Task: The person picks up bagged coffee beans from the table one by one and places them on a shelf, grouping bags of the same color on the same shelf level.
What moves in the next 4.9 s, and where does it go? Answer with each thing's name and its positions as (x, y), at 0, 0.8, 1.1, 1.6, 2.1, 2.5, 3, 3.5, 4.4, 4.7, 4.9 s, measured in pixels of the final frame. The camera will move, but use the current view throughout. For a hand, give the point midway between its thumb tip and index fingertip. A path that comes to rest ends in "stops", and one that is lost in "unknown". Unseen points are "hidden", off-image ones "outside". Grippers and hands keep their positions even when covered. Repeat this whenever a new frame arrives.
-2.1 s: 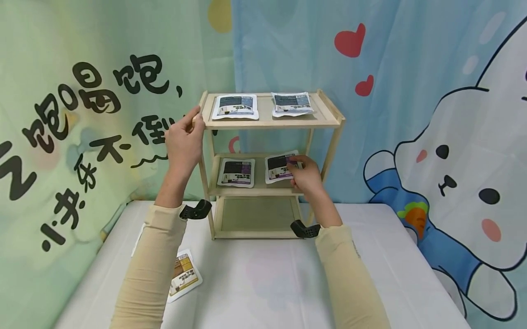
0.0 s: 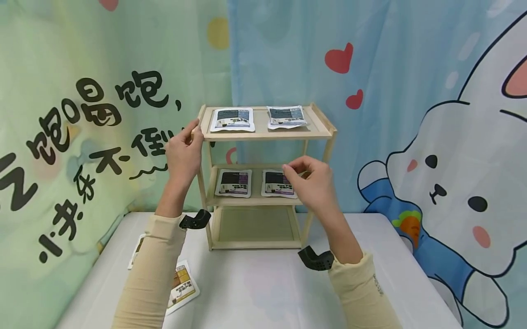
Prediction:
yellow-labeled coffee bag: (179, 285) (179, 285) (179, 285) (179, 285) (179, 285) (179, 285) (179, 284) (182, 284) (209, 271) (223, 264) (231, 257)
left hand: (220, 126) (221, 126) (221, 126) (205, 161) (189, 228) (179, 262) (197, 272) (205, 270) (233, 255) (247, 249) (254, 244)
right hand: (301, 166) (352, 111) (342, 119) (338, 123) stops

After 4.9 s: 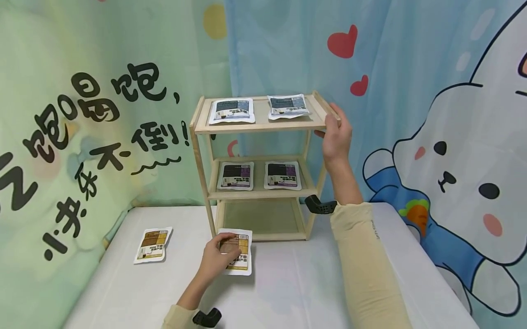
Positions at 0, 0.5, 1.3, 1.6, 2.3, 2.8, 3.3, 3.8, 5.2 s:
yellow-labeled coffee bag: (235, 251) (241, 235) (240, 223) stops
left hand: (257, 237) (263, 223) (261, 211) (262, 210) (261, 209) (261, 209) (263, 212) (254, 242) (156, 246)

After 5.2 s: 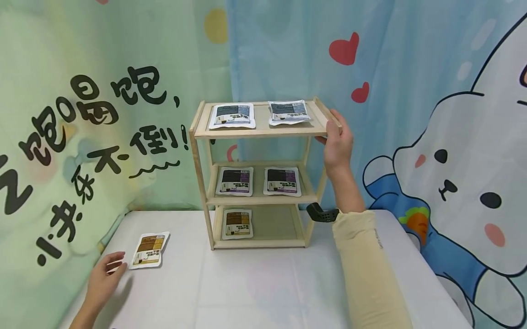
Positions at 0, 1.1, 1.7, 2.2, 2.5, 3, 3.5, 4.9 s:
yellow-labeled coffee bag: (150, 249) (149, 250) (155, 248) (165, 250) (171, 252) (191, 256) (197, 262) (257, 232)
left hand: (153, 251) (171, 236) (183, 235) (191, 237) (198, 239) (215, 241) (221, 246) (276, 220)

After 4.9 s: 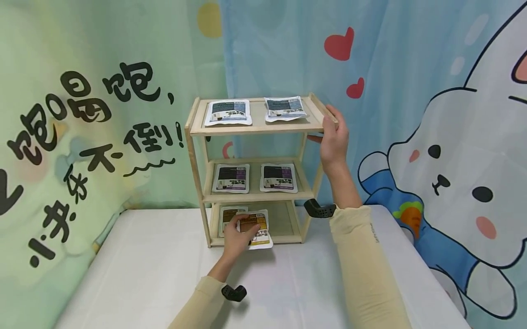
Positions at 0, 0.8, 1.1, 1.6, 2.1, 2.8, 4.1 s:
yellow-labeled coffee bag: (254, 229) (267, 219) (269, 217) (274, 220) stops
left hand: (273, 217) (285, 206) (286, 205) (291, 206) (292, 208) (291, 211) (272, 233)

